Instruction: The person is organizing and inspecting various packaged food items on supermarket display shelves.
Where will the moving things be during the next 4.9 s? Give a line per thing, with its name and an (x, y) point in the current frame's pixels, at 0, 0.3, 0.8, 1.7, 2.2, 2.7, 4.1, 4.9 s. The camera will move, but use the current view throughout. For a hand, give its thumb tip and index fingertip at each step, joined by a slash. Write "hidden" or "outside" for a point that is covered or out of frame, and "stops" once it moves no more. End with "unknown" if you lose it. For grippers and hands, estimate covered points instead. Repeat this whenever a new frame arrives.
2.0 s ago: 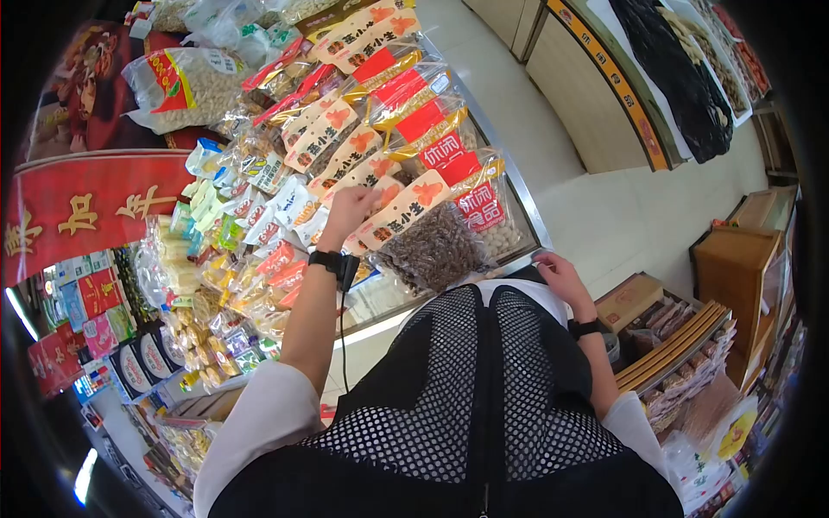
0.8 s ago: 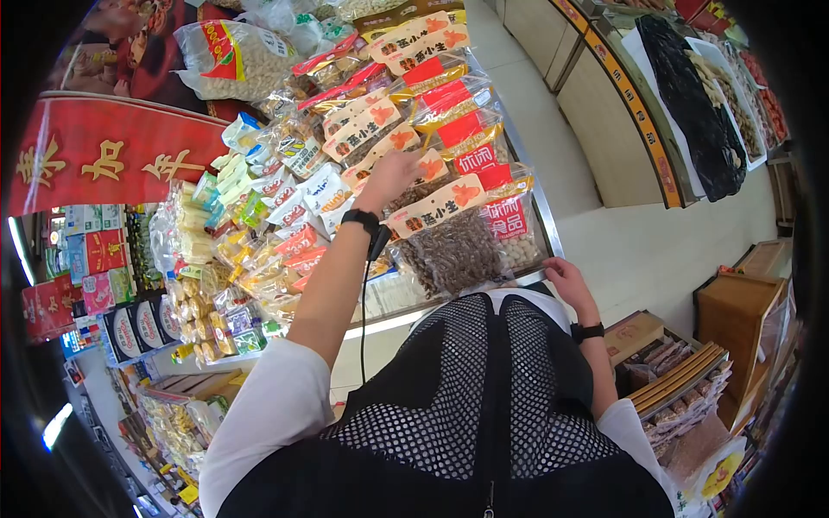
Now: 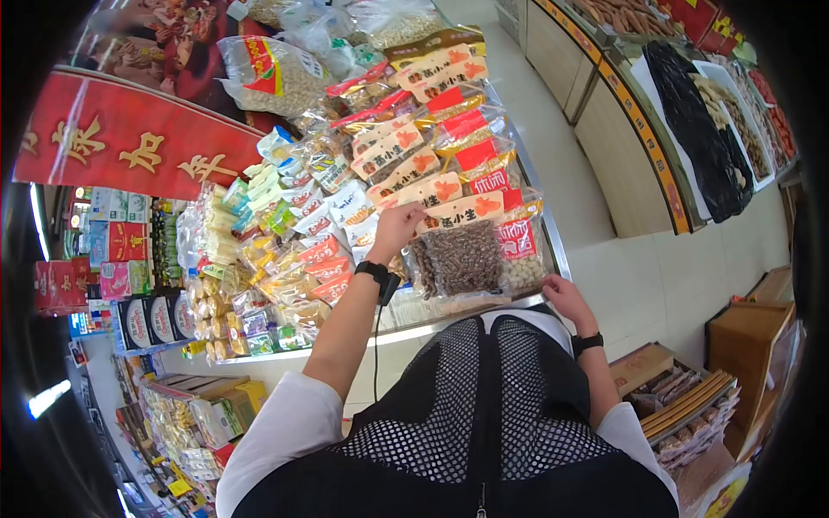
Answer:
bag of dark seeds with peach header: (460, 246) (455, 270) (460, 251) (465, 254) (465, 254) (465, 254) hidden hidden
left hand: (421, 217)/(422, 213) (419, 227)/(415, 220) (432, 336)/(435, 321) (318, 416)/(320, 405) (252, 409)/(255, 402) (229, 407)/(233, 401) (190, 327)/(195, 322) (181, 327)/(183, 331)
right hand: (546, 287)/(543, 281) (519, 277)/(515, 272) (448, 301)/(443, 295) (297, 380)/(296, 373) (240, 374)/(242, 371) (201, 382)/(204, 379) (170, 359)/(171, 355) (189, 326)/(198, 322)

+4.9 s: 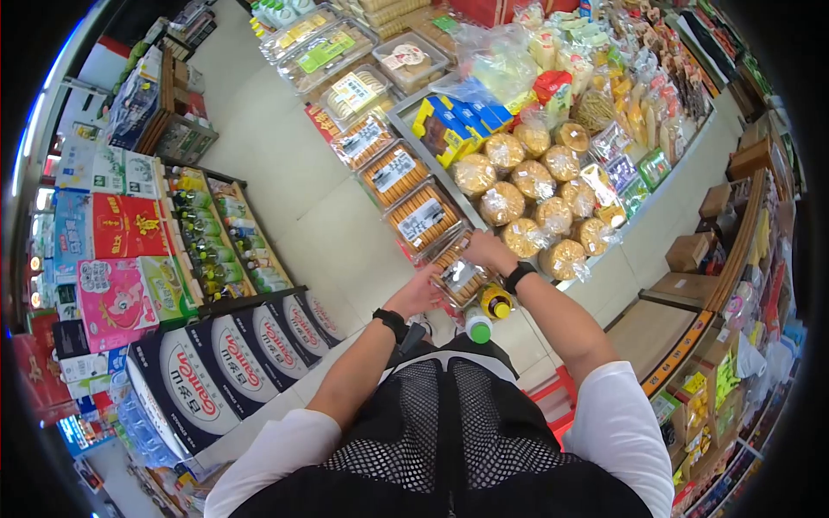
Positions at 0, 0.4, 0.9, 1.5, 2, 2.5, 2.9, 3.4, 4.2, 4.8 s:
clear box of orange biscuits: (460, 269) (428, 241) (388, 163) stops
clear box of orange biscuits: (422, 219) (422, 219) (422, 219) (424, 219) (423, 215) (340, 114) (350, 127) stops
clear box of orange biscuits: hidden hidden hidden hidden hidden hidden hidden (415, 210) (414, 220) (343, 107)
left hand: (437, 267)/(439, 277) (400, 255)/(416, 261) (346, 162)/(355, 169) (387, 230)/(392, 236) (374, 228)/(394, 232) (304, 130)/(317, 135) (316, 136)/(326, 144) (363, 200)/(368, 214) (384, 230)/(393, 246) (311, 127)/(320, 132)
right hand: (460, 253)/(475, 238) (435, 224)/(447, 209) (384, 136)/(393, 133) (428, 204)/(437, 195) (435, 190)/(450, 187) (336, 82)/(349, 80) (357, 106)/(367, 101) (430, 203)/(437, 198) (427, 207)/(440, 203) (351, 80)/(361, 76)

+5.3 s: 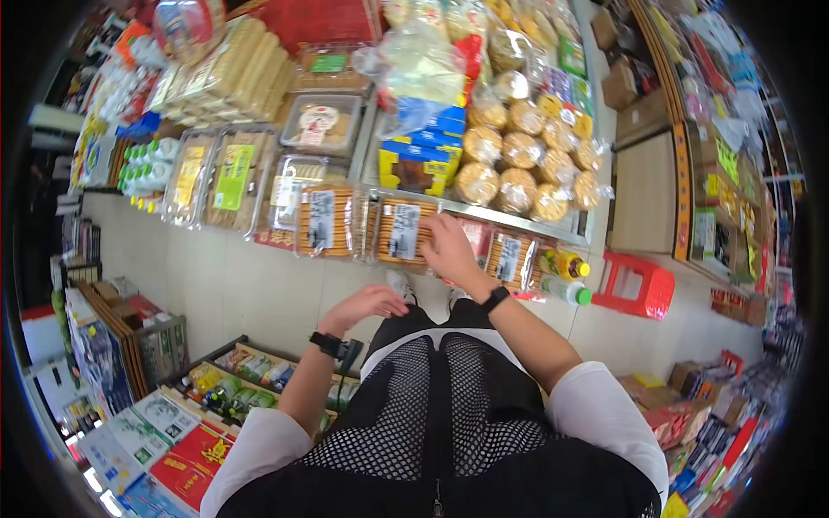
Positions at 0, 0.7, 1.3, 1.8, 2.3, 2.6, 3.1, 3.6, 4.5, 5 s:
clear box of orange biscuits: (405, 231) (405, 231) (405, 231) (405, 231) (405, 231) (405, 231) (405, 231) (405, 231) (406, 230) (484, 240)
clear box of orange biscuits: (326, 220) (326, 220) (326, 220) (326, 220) (324, 220) (349, 210) (488, 253) (464, 250) stops
clear box of orange biscuits: (510, 258) (511, 256) (485, 249) (465, 242) (469, 248) (469, 248) hidden hidden hidden hidden
left hand: (394, 296)/(403, 302) (496, 275)/(496, 268) (462, 267)/(469, 261) (454, 278)/(454, 275) (287, 232)/(282, 221) (340, 232)/(328, 209) (481, 266)/(479, 253) (345, 252)/(347, 236) (396, 249)/(375, 222) (471, 274)/(462, 232)
right hand: (428, 244)/(425, 222) (506, 275)/(529, 258) (466, 271)/(480, 250) (453, 267)/(451, 255) (352, 238)/(357, 214) (379, 238)/(386, 205) (508, 274)/(518, 256) (462, 256)/(476, 219) (425, 243)/(429, 226) (503, 265)/(521, 235)

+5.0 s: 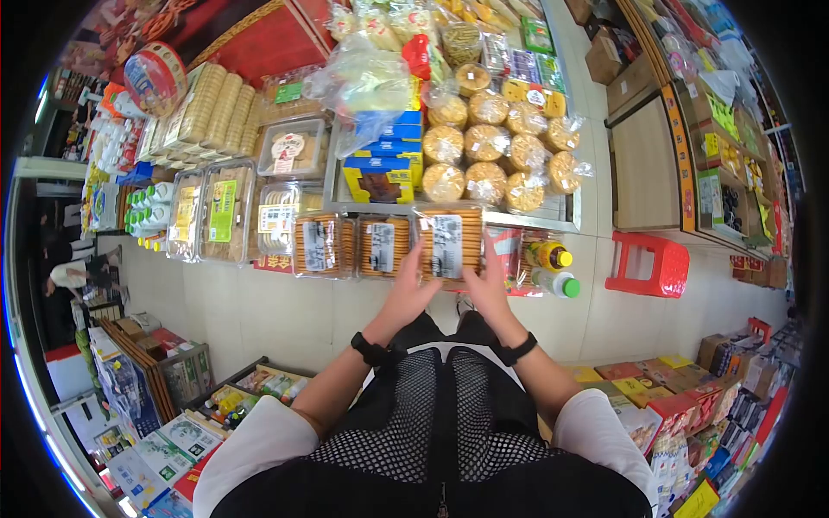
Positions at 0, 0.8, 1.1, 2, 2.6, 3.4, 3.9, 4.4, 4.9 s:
clear box of orange biscuits: (449, 242) (501, 268) (500, 260) (500, 257) (500, 257) (500, 257) (500, 257) (500, 257) hidden
clear box of orange biscuits: (324, 245) (324, 245) (324, 245) (324, 245) (324, 245) (324, 245) (319, 241) (355, 239) (508, 257)
left hand: (435, 280)/(420, 238) (494, 290)/(492, 272) (499, 291)/(496, 267) (488, 280)/(494, 288) (493, 276)/(502, 284) (433, 286)/(440, 285) (345, 252)/(299, 222) (372, 253)/(333, 213) (515, 259)/(485, 234)
right hand: (464, 267)/(483, 232) (506, 291)/(530, 271) (505, 279)/(522, 264) (564, 266)/(566, 256) (563, 265)/(558, 257) (560, 268)/(565, 255) (635, 260)/(641, 247) (599, 292)/(604, 277) (527, 310)/(533, 276)

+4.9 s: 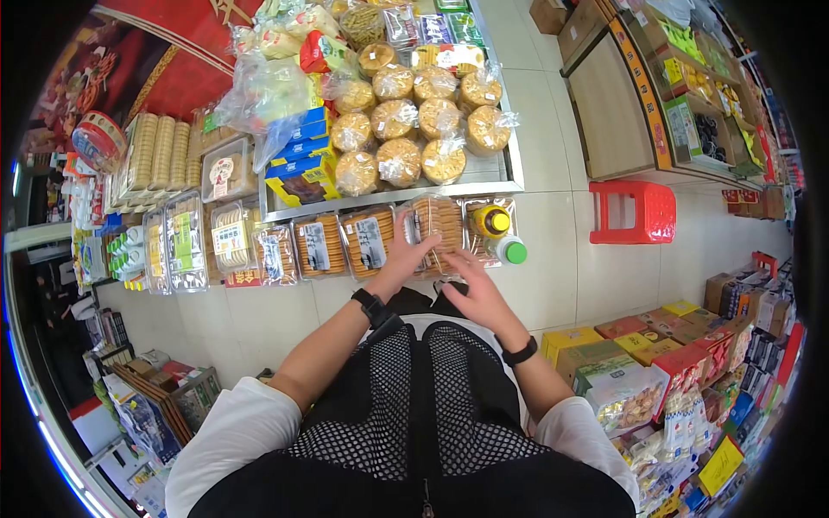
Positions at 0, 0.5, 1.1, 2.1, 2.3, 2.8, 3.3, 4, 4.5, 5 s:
large clear biscuit box with green label: (187, 242) (187, 242) (187, 242) (187, 242) (187, 242) (187, 242) (187, 242) (184, 244) (187, 249) (146, 260)
left hand: (436, 235)/(408, 214) (436, 279)/(432, 243) (353, 283)/(351, 276) (267, 273)/(264, 263) (271, 267)/(266, 255) (262, 324)/(260, 316) (252, 362)/(257, 353) (164, 296)/(173, 293) (163, 302)/(167, 300) (133, 313)/(137, 311)
right hand: (452, 289)/(454, 251) (459, 270)/(470, 249) (412, 287)/(414, 257) (423, 277)/(424, 274) (408, 279)/(409, 275) (356, 272)/(357, 267) (262, 310)/(265, 303) (187, 273)/(205, 252) (193, 271)/(195, 255) (141, 292)/(141, 275)

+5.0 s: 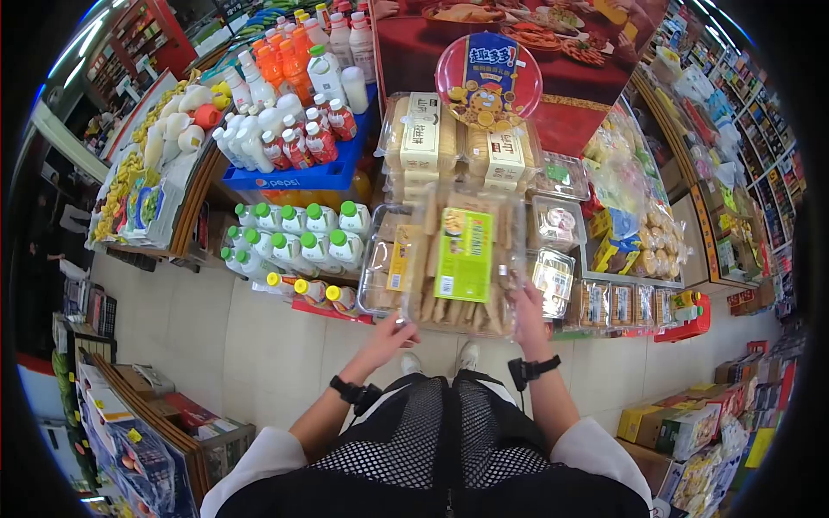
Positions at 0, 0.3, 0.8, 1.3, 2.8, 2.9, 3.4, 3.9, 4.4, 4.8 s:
large clear biscuit box with green label: (464, 259) (408, 252) (391, 256) stops
small clear box of pale biscuits with white label: (551, 284) (551, 284) (551, 284) (550, 283) (551, 278) (550, 278) (559, 311) (572, 315) (611, 287) (622, 279)
left hand: (421, 328)/(420, 327) (359, 316)/(361, 316) (359, 348)/(357, 348) (484, 326)/(481, 338) (468, 330)/(473, 329) (469, 325)/(474, 324) (460, 309)/(461, 309) (466, 313)/(458, 317) (459, 357)/(454, 358) (400, 329)/(404, 325)
right hand: (520, 295)/(521, 273) (451, 280)/(452, 258) (493, 291)/(494, 275) (555, 300)/(558, 298) (555, 302)/(558, 302) (557, 301)/(558, 301) (573, 331)/(572, 331) (585, 335)/(587, 338) (619, 309)/(618, 312) (585, 260)/(589, 253)

